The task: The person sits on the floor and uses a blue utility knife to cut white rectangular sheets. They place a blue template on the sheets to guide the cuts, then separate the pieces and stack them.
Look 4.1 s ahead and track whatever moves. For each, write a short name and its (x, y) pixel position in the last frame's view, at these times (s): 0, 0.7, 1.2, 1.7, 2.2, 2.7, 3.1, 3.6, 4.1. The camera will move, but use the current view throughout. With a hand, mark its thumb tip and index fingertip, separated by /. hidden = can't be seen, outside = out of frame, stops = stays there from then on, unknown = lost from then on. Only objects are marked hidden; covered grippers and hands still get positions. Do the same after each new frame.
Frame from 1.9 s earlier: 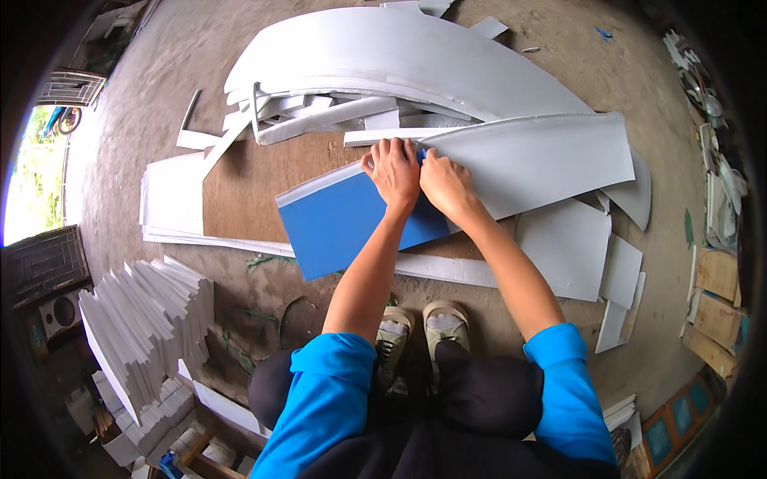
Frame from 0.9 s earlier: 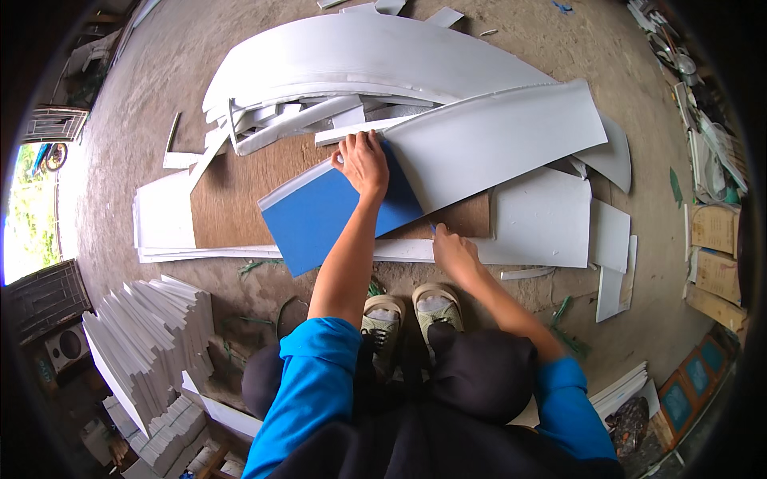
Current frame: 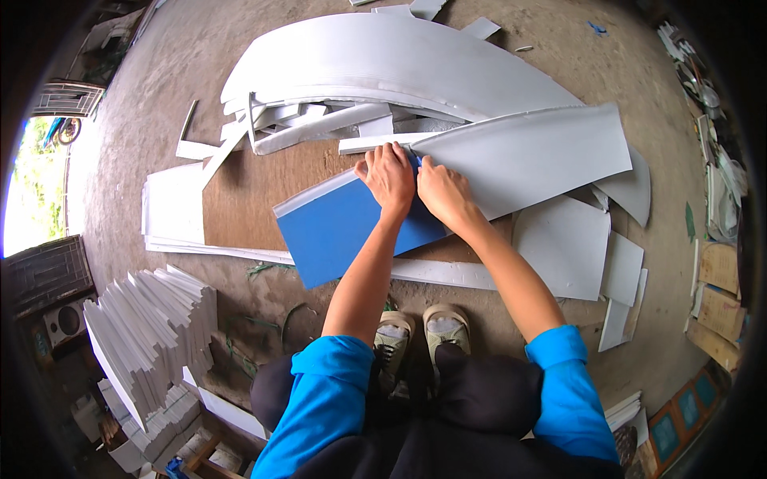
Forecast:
blue utility knife: (417, 164) (456, 254) (465, 194) (471, 189) (469, 189) (504, 229) (483, 263) (482, 250) (484, 240)
blue rectangular template: (354, 224) (355, 223) (358, 222) (272, 200) (252, 223) stops
white rectangular foam sheet: (318, 192) (316, 191) (342, 180) (342, 180) (370, 216) (367, 227) (352, 240) (347, 239) (345, 233)
long white foam sheet: (527, 156) (527, 156) (527, 156) (527, 156) (532, 162) (539, 136) (549, 145) stops
left hand: (396, 145)/(394, 149) (399, 144)/(392, 147) (436, 204)/(425, 168) (355, 167)/(341, 133) (417, 173)/(404, 147) (438, 184)/(423, 149) (455, 210)/(452, 192) (455, 207)/(450, 189) (451, 200)/(445, 181)
right hand: (425, 174)/(431, 171) (459, 260)/(463, 259) (458, 189)/(461, 193) (461, 172)/(460, 184) (465, 180)/(465, 185) (491, 210)/(500, 193) (478, 234)/(491, 219) (479, 234)/(486, 211) (478, 225)/(483, 203)

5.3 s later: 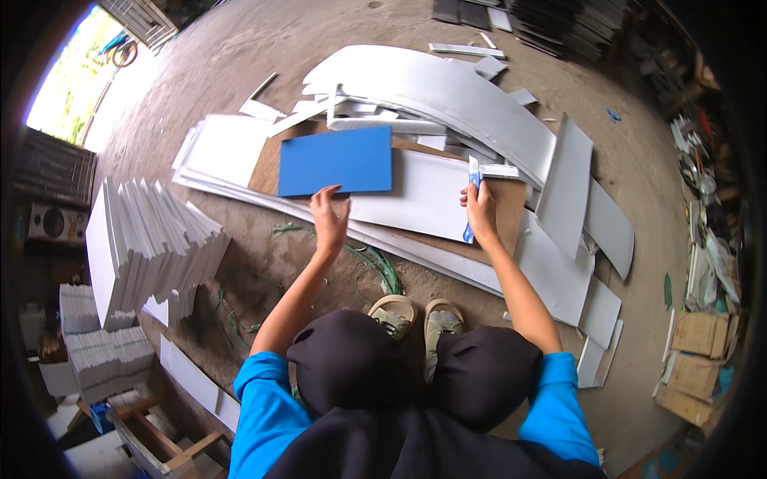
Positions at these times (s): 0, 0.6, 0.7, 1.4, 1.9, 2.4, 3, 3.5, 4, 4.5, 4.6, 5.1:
blue utility knife: (473, 189) (404, 156) (414, 157) (498, 223) (501, 263) stops
blue rectangular template: (337, 162) (348, 163) (353, 162) (415, 196) (420, 195) (424, 188) (422, 203) (422, 203) (424, 189) (425, 198) (426, 201) (445, 189)
white rectangular foam sheet: (413, 194) (413, 194) (413, 194) (413, 194) (413, 194) (432, 160) (430, 179) (430, 179) (442, 151) (506, 183) (503, 188) (468, 161)
left hand: (351, 201)/(339, 185) (305, 190)/(296, 176) (311, 188)/(303, 172) (357, 207)/(352, 185) (362, 186)/(356, 173) (359, 185)/(355, 168) (362, 199)/(356, 180) (360, 196)/(355, 179) (374, 157)/(377, 131) (376, 156)/(350, 115) (388, 161)/(375, 125) (409, 170)/(401, 140)
right hand: (468, 184)/(466, 191) (423, 153)/(422, 160) (440, 154)/(438, 158) (505, 216)/(505, 219) (490, 201)/(503, 189) (499, 199)/(508, 186) (484, 215)/(511, 193) (482, 212)/(504, 192) (459, 198)/(482, 138) (474, 192)/(486, 171) (471, 196)/(484, 175) (484, 201)/(492, 181)

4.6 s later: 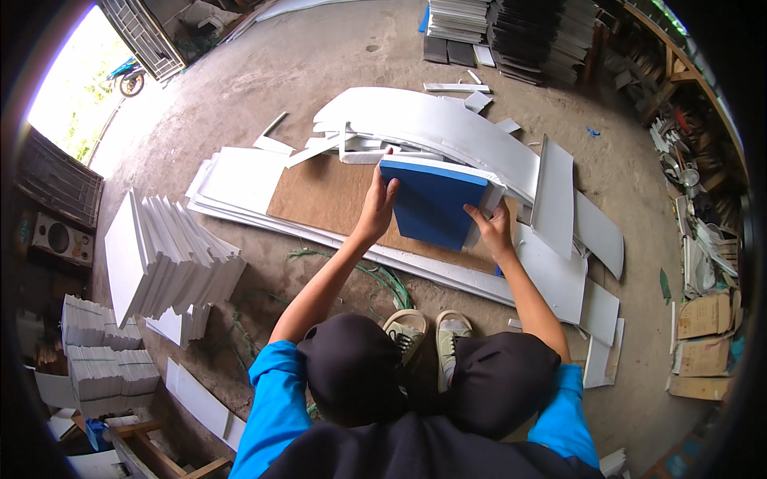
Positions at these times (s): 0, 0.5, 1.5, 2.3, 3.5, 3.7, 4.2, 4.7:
blue rectangular template: (433, 204) (448, 203) (363, 231) (414, 221) stops
white rectangular foam sheet: (491, 195) (461, 178) (400, 231) (445, 201) (444, 194) stops
left hand: (397, 180)/(385, 152) (414, 189)/(406, 164) (340, 226)/(328, 209) (391, 220)/(377, 201) (397, 284)/(386, 237) (396, 284)/(387, 237) (392, 282)/(385, 237) (424, 280)/(410, 232)
right hand: (466, 205)/(475, 188) (477, 211)/(482, 194) (434, 201)/(432, 187) (440, 229)/(448, 205) stops

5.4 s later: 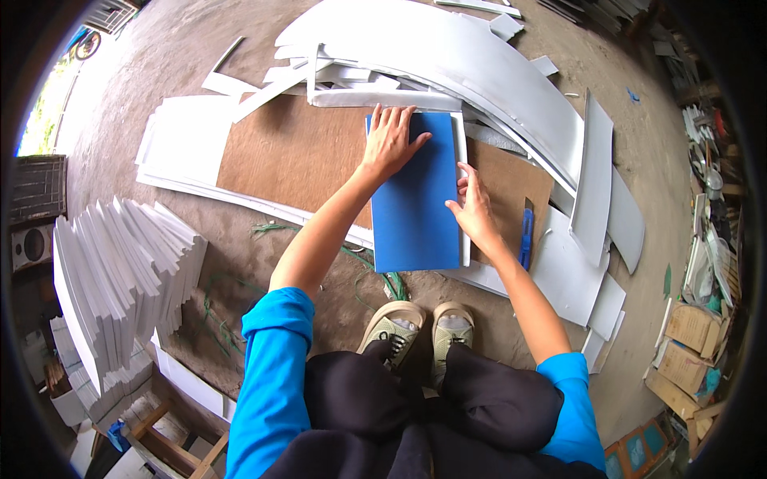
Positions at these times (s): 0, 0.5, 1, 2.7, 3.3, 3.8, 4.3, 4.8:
blue utility knife: (526, 235) (522, 225) (518, 216) (483, 181) (460, 152) (474, 278) (475, 249) (469, 255)
blue rectangular template: (415, 192) (415, 195) (408, 193) (412, 193) (418, 196) (416, 195) (411, 164) (409, 163)
white rectangular foam sheet: (461, 162) (460, 189) (457, 187) (457, 187) (469, 212) (462, 186) (455, 158) (456, 160)
left hand: (428, 136)/(409, 105) (424, 143)/(406, 110) (425, 223)/(421, 144) (434, 226)/(423, 144) (434, 228)/(434, 149) (436, 223)/(445, 176) (441, 242)/(444, 195) (442, 238)/(443, 194)
right hand: (448, 204)/(462, 165) (501, 215)/(512, 194) (507, 221)/(516, 212) (480, 190)/(486, 188) (443, 134)/(452, 132) (467, 265)/(472, 263) (466, 236)/(472, 235) (465, 261)/(472, 252)

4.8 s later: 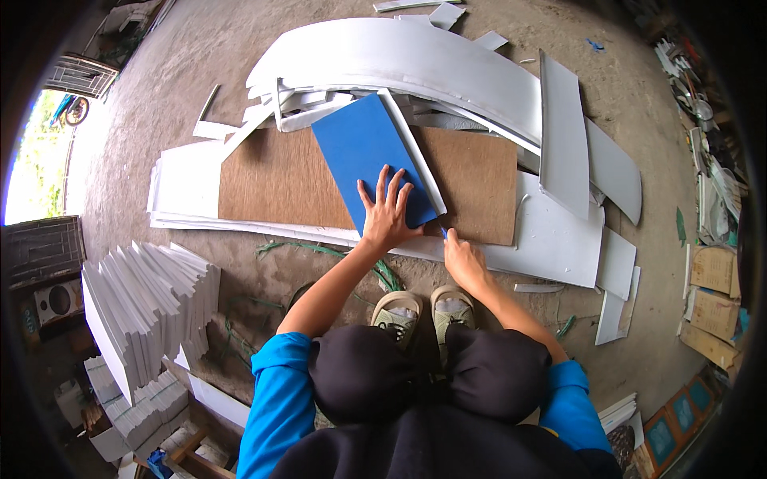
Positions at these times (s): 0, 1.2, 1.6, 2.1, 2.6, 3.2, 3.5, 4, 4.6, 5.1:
blue utility knife: (446, 236) (412, 146) (444, 223) (431, 160) (403, 121) (453, 233) (447, 232) (416, 117) (429, 108) (515, 106)
blue rectangular template: (373, 164) (373, 170) (373, 170) (369, 171) (373, 170) (371, 170) (374, 169) (373, 167) (292, 187) (283, 218)
white rectangular foam sheet: (415, 151) (430, 181) (416, 152) (409, 152) (426, 172) (411, 146) (415, 150) (424, 168) (376, 161) (410, 160)
left hand: (420, 226)/(409, 185) (399, 201)/(385, 133) (399, 196)/(381, 128) (400, 198)/(375, 132) (401, 204)/(378, 135) (399, 196)/(373, 130) (400, 194)/(375, 129) (411, 151)/(376, 119) (322, 152)/(292, 127) (415, 101)/(394, 78)
right hand: (446, 242)/(453, 233) (394, 130)/(400, 125) (445, 232)/(451, 229) (434, 166)/(442, 164) (386, 104)/(394, 103) (440, 212)/(443, 208) (449, 238)/(455, 235) (401, 118)/(414, 110) (407, 112)/(422, 102) (495, 100)/(508, 90)

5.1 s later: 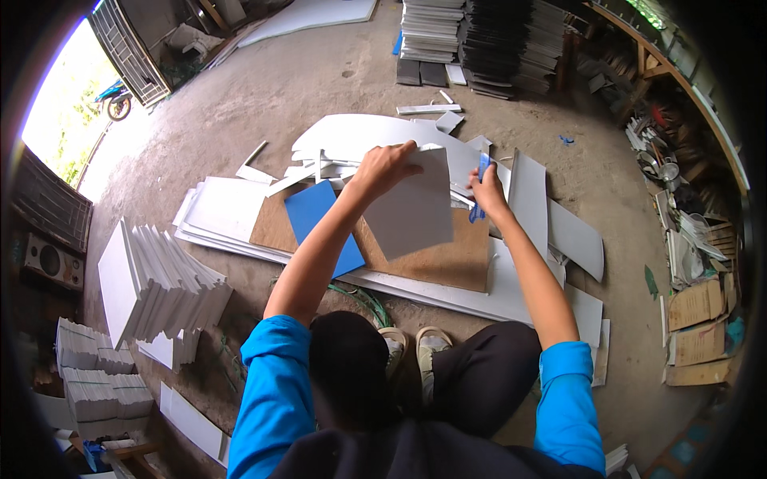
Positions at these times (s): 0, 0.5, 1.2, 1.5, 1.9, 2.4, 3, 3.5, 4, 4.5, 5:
blue utility knife: (481, 180) (493, 207) (471, 184) (471, 187) (471, 189) (466, 194) (467, 194) (464, 194) (464, 196) (461, 193) (468, 205)
white rectangular foam sheet: (411, 206) (411, 215) (426, 215) stops
left hand: (418, 169)/(408, 155) (425, 179)/(424, 167) (451, 177)/(449, 164) (452, 176)/(448, 167) (450, 174)/(447, 164) (445, 171)/(441, 168) (445, 181)/(445, 171) (448, 182)/(449, 172) (447, 181)/(446, 173) (460, 176)/(456, 167) (460, 173)/(456, 166)
right hand: (467, 176)/(476, 170) (488, 212)/(502, 187) (477, 193)/(481, 200) (473, 200)/(478, 204) (471, 200)/(478, 208) (463, 204)/(473, 211) (464, 204)/(475, 211) (464, 202)/(474, 210) (462, 205)/(473, 210) (460, 201)/(466, 207) (469, 201)/(471, 202)

